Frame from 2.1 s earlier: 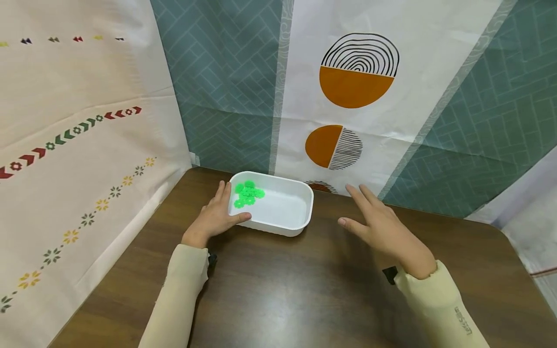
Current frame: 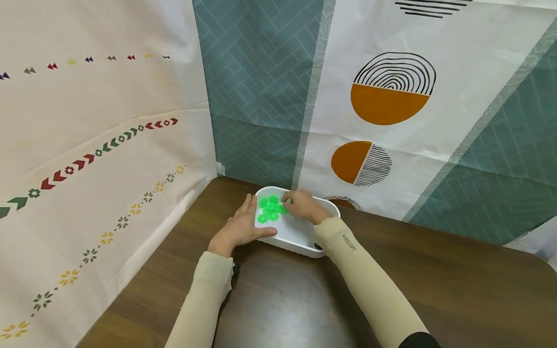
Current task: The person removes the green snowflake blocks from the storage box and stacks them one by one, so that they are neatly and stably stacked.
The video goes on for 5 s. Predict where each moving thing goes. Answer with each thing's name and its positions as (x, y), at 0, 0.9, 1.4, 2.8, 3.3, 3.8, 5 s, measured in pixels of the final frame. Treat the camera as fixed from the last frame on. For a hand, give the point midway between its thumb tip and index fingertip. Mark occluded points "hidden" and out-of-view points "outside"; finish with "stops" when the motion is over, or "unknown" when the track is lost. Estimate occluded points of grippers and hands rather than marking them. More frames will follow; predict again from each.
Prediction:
green snowflake block: hidden (284, 209) (286, 201) (287, 217) (287, 217) (287, 212) (325, 196)
right hand: (280, 203) (281, 213) (281, 203) (287, 219) (287, 221) (291, 215) (323, 196)

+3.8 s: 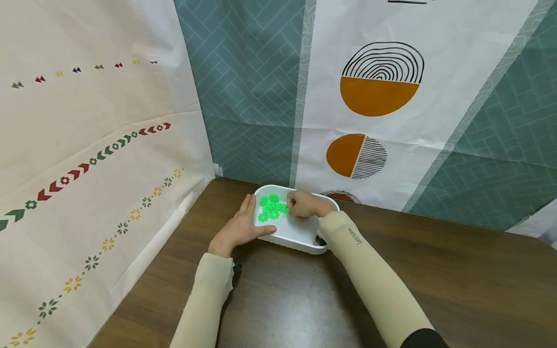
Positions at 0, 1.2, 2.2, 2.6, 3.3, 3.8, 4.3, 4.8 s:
green snowflake block: (285, 209) (321, 191) (374, 213) (378, 226) stops
right hand: (289, 212) (319, 191) (371, 214) (376, 225) (375, 230) (376, 231) (376, 228) (380, 221)

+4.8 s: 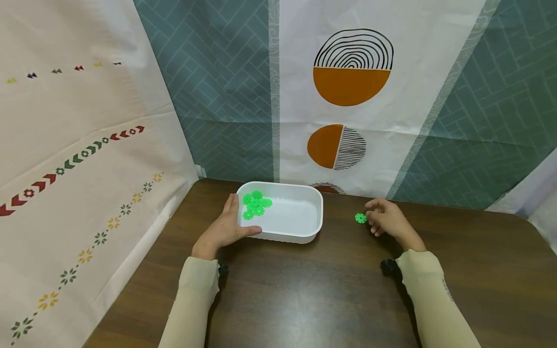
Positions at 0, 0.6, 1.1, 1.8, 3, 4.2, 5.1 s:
right hand: (364, 210) (351, 198) (328, 186) (296, 183) (273, 181) (267, 208) (271, 197)

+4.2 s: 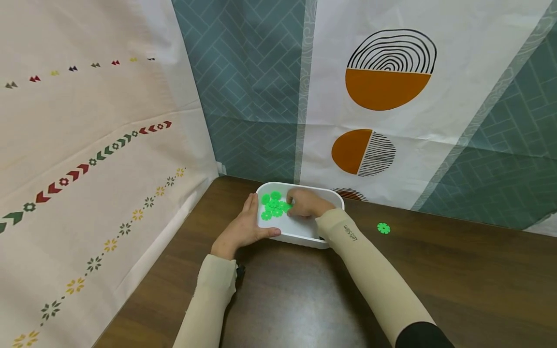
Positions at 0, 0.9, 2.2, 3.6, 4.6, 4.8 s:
green snowflake block: (285, 207) (289, 205) (293, 197) (341, 197) (347, 209) (346, 209)
right hand: (286, 211) (291, 200) (289, 199) (338, 197) (342, 210) (342, 210)

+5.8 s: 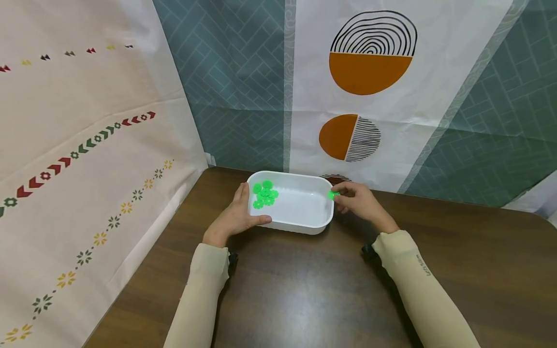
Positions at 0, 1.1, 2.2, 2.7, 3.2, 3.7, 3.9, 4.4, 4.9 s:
green snowflake block: (333, 194) (350, 195) (372, 209) stops
right hand: (330, 195) (350, 193) (373, 206) stops

